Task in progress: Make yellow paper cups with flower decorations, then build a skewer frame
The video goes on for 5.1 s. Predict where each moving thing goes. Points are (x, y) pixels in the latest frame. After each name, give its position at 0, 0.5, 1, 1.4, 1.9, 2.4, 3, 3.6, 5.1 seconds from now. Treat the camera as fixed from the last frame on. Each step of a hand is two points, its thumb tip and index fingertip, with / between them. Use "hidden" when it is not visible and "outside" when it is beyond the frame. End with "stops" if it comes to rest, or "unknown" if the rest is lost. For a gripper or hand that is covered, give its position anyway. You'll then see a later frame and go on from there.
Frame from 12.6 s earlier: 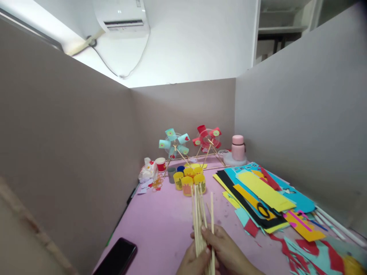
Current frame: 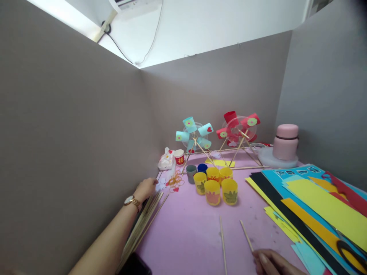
wooden skewer: (223, 248) (223, 248) (223, 248) (223, 248) (223, 248) (223, 248) (223, 248) (225, 273) (204, 267)
wooden skewer: hidden hidden (199, 222) (223, 256) (219, 259) (218, 259) (220, 265) (215, 266) (218, 222)
left hand: (159, 186)/(158, 183) (152, 223)/(148, 219) (187, 228)/(188, 231) (218, 261)/(219, 260) (216, 264)/(216, 263) (215, 264)/(215, 261) (219, 265)/(218, 263) outside outside

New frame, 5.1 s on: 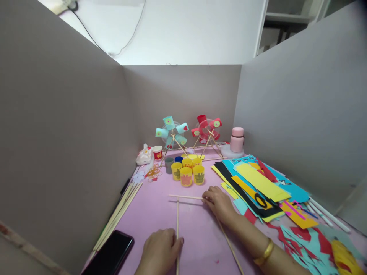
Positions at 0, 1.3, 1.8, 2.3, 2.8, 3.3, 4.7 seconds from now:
wooden skewer: (178, 235) (176, 226) (172, 233) (172, 245) (167, 243) (184, 238) (186, 236)
wooden skewer: (190, 197) (189, 196) (192, 194) (210, 205) (233, 219) (228, 227) (197, 197)
left hand: (178, 238)/(175, 251) (165, 198)/(166, 192) (172, 213)/(173, 219) (172, 201)/(171, 210) (169, 212)/(163, 217) (182, 218)/(181, 227) (174, 194)/(172, 195)
right hand: (204, 199)/(203, 203) (216, 197)/(211, 199) (215, 200)/(212, 203) (199, 239)/(200, 250) (222, 207)/(227, 215) (220, 220)/(222, 224) (223, 192)/(223, 201)

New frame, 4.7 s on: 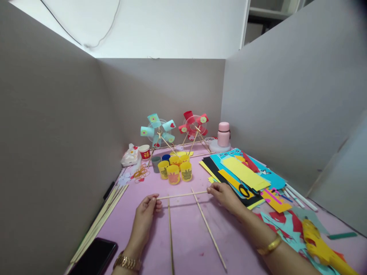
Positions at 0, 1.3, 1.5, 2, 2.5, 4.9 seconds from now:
wooden skewer: (209, 228) (208, 228) (208, 229) (210, 228) (209, 228) (195, 198)
left hand: (157, 195)/(158, 195) (173, 213)/(168, 224) (170, 215)/(168, 224) (168, 215)/(168, 223) (161, 207)/(161, 215) unknown
right hand: (208, 188)/(209, 196) (200, 204)/(203, 212) (198, 206)/(202, 213) (201, 205)/(203, 213) (201, 197)/(202, 201) (199, 198)/(197, 204)

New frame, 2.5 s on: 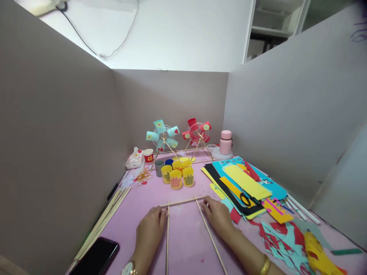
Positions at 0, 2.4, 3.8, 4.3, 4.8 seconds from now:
wooden skewer: (210, 235) (197, 203) hidden hidden hidden
right hand: (203, 202)/(204, 206) (201, 204)/(199, 209) (197, 204)/(192, 199) (198, 203)/(193, 200) (199, 200)/(194, 197)

